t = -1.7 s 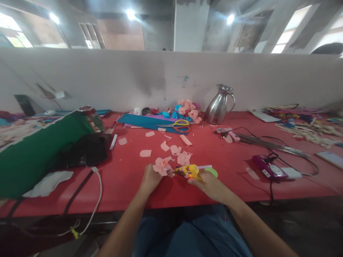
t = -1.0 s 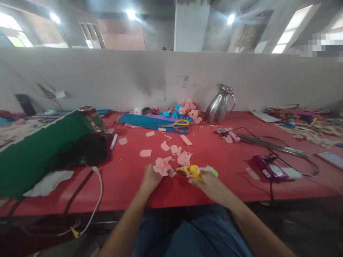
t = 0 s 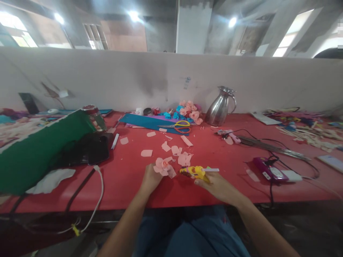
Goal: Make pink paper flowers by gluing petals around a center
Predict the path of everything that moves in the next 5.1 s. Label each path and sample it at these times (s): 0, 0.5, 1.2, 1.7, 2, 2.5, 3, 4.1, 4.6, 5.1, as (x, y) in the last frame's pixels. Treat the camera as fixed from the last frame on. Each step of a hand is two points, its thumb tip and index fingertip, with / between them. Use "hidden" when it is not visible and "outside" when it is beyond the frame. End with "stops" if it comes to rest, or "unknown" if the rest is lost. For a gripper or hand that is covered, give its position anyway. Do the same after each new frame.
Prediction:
pink paper flower: (163, 167) (156, 161) (148, 147) (159, 145) (152, 147) (152, 145) (154, 144) stops
yellow hot glue gun: (197, 173) (213, 150) stops
pink paper petal: hidden hidden (176, 132) (178, 129) (170, 138) (168, 142) (166, 142) stops
left hand: (166, 170)/(165, 173) (169, 163)/(167, 159) (153, 150)/(155, 153) (161, 150)/(160, 145) stops
right hand: (195, 180)/(189, 175) (191, 154)/(185, 145) (179, 132)/(177, 133) (181, 130)/(179, 131) (172, 139)/(171, 140) (172, 142)/(170, 143) (169, 144)/(165, 144) stops

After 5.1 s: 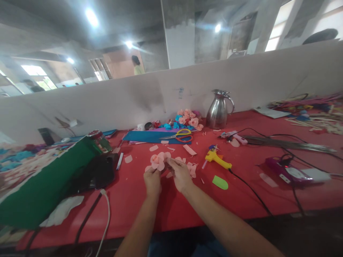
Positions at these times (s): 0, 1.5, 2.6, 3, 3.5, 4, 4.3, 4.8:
pink paper flower: (158, 161) (158, 162) (157, 162) (160, 163) (161, 163) (162, 162) (165, 163) (164, 160)
left hand: (163, 165)/(163, 162) (163, 164)/(163, 167) (162, 166)/(162, 165) (164, 166)/(164, 166) (164, 166)/(165, 167) (165, 166)/(166, 167) (166, 170)/(167, 167) (168, 166)/(168, 164)
right hand: (168, 159)/(166, 160) (166, 160)/(162, 161) (164, 167)/(159, 166) (164, 165)/(162, 164) (164, 166)/(163, 166) (173, 157)/(170, 158) (172, 157)/(170, 158) (171, 158)/(171, 160)

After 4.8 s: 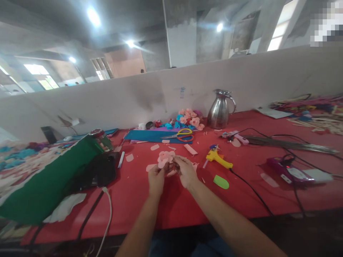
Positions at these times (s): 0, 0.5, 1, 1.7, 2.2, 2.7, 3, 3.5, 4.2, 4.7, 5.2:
pink paper flower: (166, 158) (163, 156) (163, 156) (162, 158) (162, 158) (162, 157) (163, 158) (171, 153) (166, 157) stops
right hand: (173, 157)/(172, 159) (173, 156)/(173, 157) (172, 156)/(170, 157) (170, 157)/(168, 159) (170, 164)/(165, 159) (169, 166)/(165, 159) (165, 167)/(164, 162) (170, 160)/(170, 160) (166, 165)/(169, 167) (168, 164)/(171, 166) (168, 164)/(168, 164)

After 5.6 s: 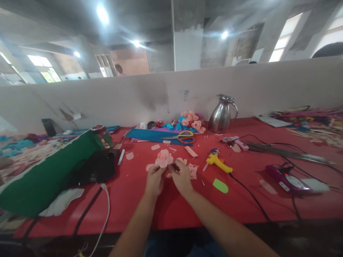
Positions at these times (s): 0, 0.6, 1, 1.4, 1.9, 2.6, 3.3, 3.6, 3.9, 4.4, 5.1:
pink paper flower: (164, 158) (169, 162) (172, 164) (169, 162) (165, 160) (169, 163) (167, 160) (169, 158) (171, 156) (168, 159) (166, 157)
left hand: (167, 164)/(167, 161) (173, 167)/(174, 160) (173, 169)/(174, 163) (171, 166)/(171, 162) (168, 165)/(169, 162) (172, 168)/(171, 162) (168, 165)/(167, 163) (168, 166)/(166, 160) (167, 165)/(167, 160) (167, 165)/(168, 161) (167, 164)/(166, 158)
right hand: (170, 165)/(167, 165) (178, 156)/(177, 163) (178, 157)/(177, 161) (179, 156)/(178, 162) (175, 159)/(174, 163) (179, 158)/(176, 156) (168, 165)/(167, 161) (169, 164)/(168, 158) (172, 160)/(172, 161) (169, 162)/(167, 161) (170, 164)/(170, 162)

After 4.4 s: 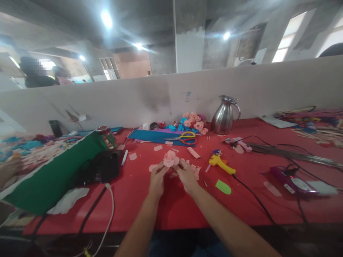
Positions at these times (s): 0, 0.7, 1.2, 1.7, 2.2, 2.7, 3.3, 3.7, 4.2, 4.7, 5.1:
right hand: (171, 163)/(169, 162) (173, 164)/(172, 163) (172, 167)/(171, 166) (171, 165)/(170, 163) (172, 169)/(171, 166) (176, 169)/(172, 167) (173, 170)/(169, 171) (180, 163)/(176, 166) (176, 162)/(176, 165) stops

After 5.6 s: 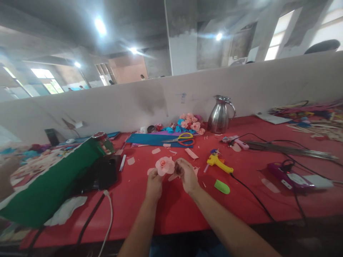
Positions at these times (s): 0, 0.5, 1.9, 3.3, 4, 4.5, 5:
left hand: (168, 169)/(168, 167) (166, 167)/(166, 166) (167, 171)/(165, 165) (170, 172)/(169, 168) (169, 171)/(167, 167) (166, 170)/(164, 162) (162, 174)/(164, 167)
right hand: (177, 162)/(177, 168) (170, 170)/(171, 171) (173, 165)/(172, 167) (174, 163)/(175, 167) (176, 160)/(177, 165) (178, 160)/(177, 163) (175, 164)/(174, 160)

